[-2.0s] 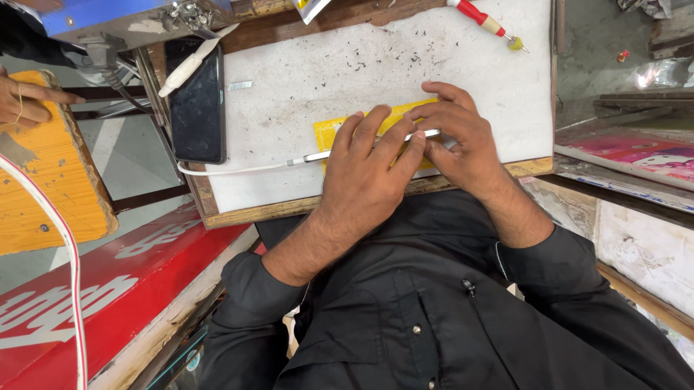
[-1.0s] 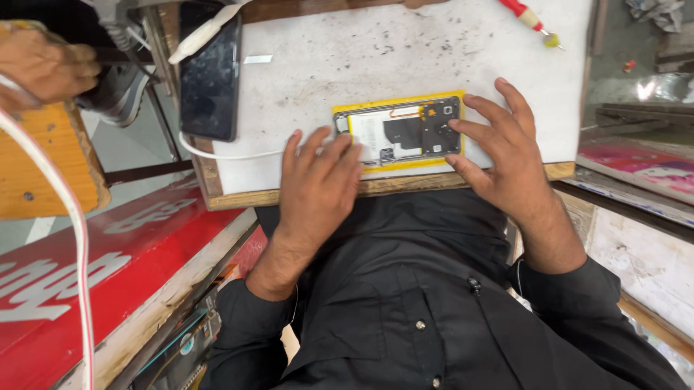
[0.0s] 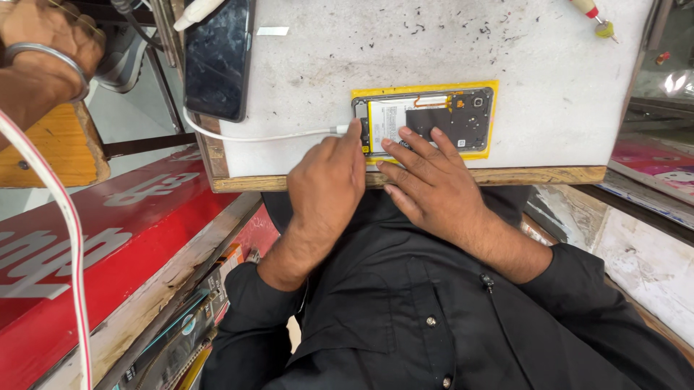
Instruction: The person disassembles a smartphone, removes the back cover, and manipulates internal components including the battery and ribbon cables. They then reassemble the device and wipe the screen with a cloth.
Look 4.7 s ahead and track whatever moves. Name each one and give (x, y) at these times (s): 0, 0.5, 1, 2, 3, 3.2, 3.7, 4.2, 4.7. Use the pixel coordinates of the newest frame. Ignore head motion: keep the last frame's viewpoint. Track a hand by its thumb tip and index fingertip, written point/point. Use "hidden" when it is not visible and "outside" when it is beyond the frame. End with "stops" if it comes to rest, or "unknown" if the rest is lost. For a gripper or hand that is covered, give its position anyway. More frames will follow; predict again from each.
left hand: (360, 146)/(355, 120) (355, 126)/(349, 118) (358, 130)/(350, 118) (356, 150)/(350, 144) (367, 170)/(361, 149) (374, 182)/(359, 151) (382, 187)/(358, 146) stops

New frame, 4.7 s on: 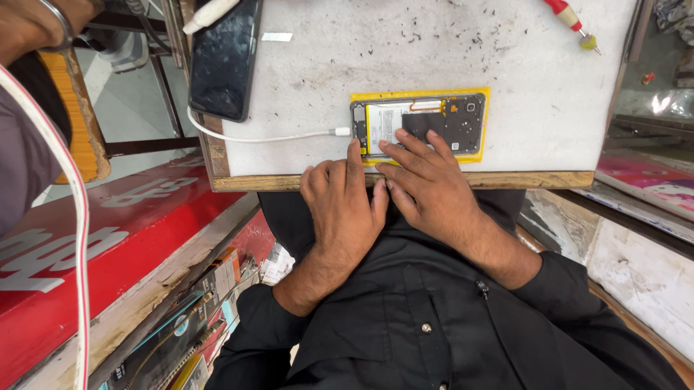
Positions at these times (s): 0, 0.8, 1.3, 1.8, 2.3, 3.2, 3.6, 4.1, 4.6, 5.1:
left hand: (381, 186)/(355, 145) (383, 196)/(356, 152) (350, 168)/(338, 166) (351, 156)/(347, 155) (378, 162)/(374, 125) (404, 160)/(417, 87) stops
right hand: (389, 185)/(380, 167) (390, 185)/(381, 167) (392, 186)/(381, 169) (390, 187)/(379, 169) (544, 142)/(544, 127) (501, 106)/(495, 78) (496, 96)/(494, 82) stops

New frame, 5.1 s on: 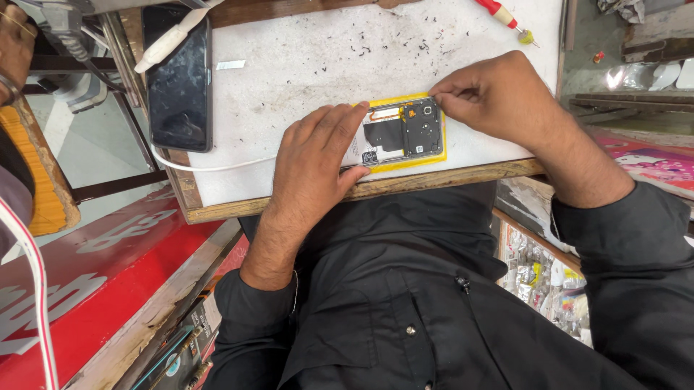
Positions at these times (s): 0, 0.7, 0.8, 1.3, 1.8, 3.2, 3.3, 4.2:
white toothbrush: (172, 37) (172, 37) (172, 37) (172, 37) (172, 37) (172, 37) (172, 37) (175, 55)
left hand: (367, 177)/(363, 103) (368, 176)/(363, 103) (369, 177)/(364, 104) (366, 177)/(363, 104) (367, 177)/(362, 103) (350, 190)/(343, 122) (354, 187)/(352, 120) (234, 82)/(222, 67)
right hand: (443, 102)/(439, 90) (444, 103)/(441, 90) (442, 101)/(440, 88) (440, 104)/(438, 92) (439, 100)/(436, 92) (476, 161)/(501, 137) (454, 170)/(477, 125) (484, 141)/(482, 148)

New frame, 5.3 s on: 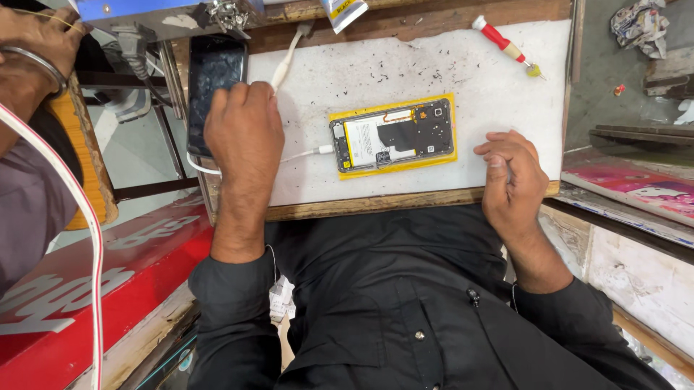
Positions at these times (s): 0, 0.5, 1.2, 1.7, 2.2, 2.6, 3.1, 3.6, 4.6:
opened smartphone body: (391, 135) (391, 135) (391, 135) (391, 135) (398, 136) (399, 146) (405, 139) (410, 128) (590, 121)
replacement screen with yellow backing: hidden hidden hidden hidden hidden (399, 145) (405, 135) (410, 115) (590, 112)
white charging cable: (291, 157) (291, 157) (291, 157) (291, 157) (291, 157) (291, 157) (291, 157) (289, 178) (286, 209)
white toothbrush: (285, 63) (275, 77) stops
left hand: (274, 104)/(266, 94) (329, 144)/(321, 142) (304, 146)/(301, 138) (340, 151)/(329, 131) (377, 158)/(368, 117) (373, 155)/(369, 139) (367, 146)/(358, 123) (368, 144)/(373, 125) (224, 200)/(225, 189)
right hand: (494, 152)/(486, 157) (480, 161)/(469, 153) (524, 78)/(530, 51) (452, 139)/(464, 94) (427, 163)/(456, 96) (435, 153)/(440, 136) (436, 142)/(444, 127) (462, 136)/(514, 66) (623, 140)/(602, 74)

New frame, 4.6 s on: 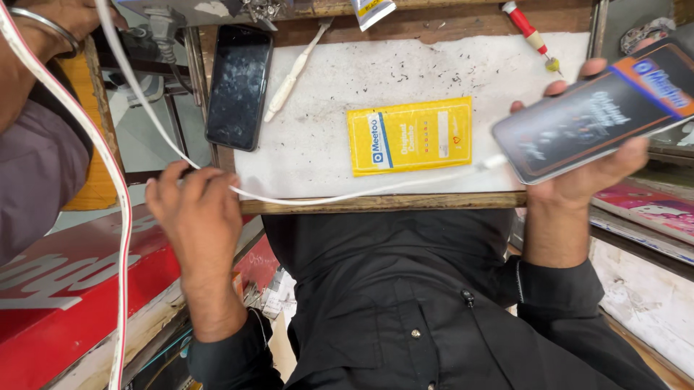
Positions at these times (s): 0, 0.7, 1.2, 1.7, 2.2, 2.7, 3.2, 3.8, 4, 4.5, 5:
opened smartphone body: (602, 126) (652, 123) (544, 69) (444, 111) (343, 163) (260, 138) (258, 133) (326, 126) (326, 134) (325, 138) (332, 140)
replacement screen with yellow backing: (602, 117) (649, 117) (524, 72) (429, 137) (345, 180) (265, 146) (262, 139) (331, 135) (330, 143) (328, 147) (334, 148)
white charging cable: (293, 202) (404, 178) (503, 157) (503, 157) (503, 157) (449, 72) (406, 46) (406, 46) (487, 95) hidden hidden
yellow Meetoo packet: (410, 136) (410, 136) (410, 136) (410, 136) (410, 136) (410, 136) (390, 138) (458, 148) stops
right hand: (634, 145)/(615, 80) outside/(677, 72) (580, 68)/(509, 38) (445, 96)/(395, 80) (435, 142)/(390, 164) (479, 74)/(520, 61) (424, 173)/(419, 108) (421, 143)/(419, 113) (398, 132)/(397, 116) unknown

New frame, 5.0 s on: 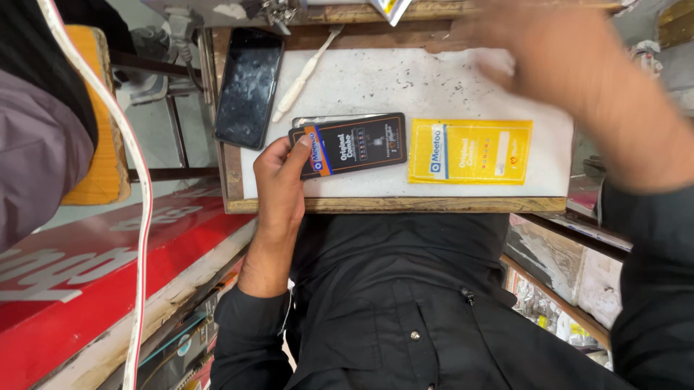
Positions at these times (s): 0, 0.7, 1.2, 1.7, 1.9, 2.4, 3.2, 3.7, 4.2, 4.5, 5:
opened smartphone body: (347, 138) (343, 143) (354, 145) (353, 137) (346, 133) (355, 133) (366, 138) stops
replacement screen with yellow backing: (349, 145) (347, 148) (478, 124) (477, 120) (469, 123) (476, 135) (481, 139) stops
left hand: (305, 139)/(312, 141) (281, 129)/(317, 126) (316, 147)/(313, 120) (329, 149)/(311, 110) (321, 146)/(306, 106) (326, 144)/(316, 104) (326, 143)/(308, 106) (275, 65)/(262, 59) (256, 39)/(250, 38) (305, 118)/(304, 111) (399, 126)/(399, 116)

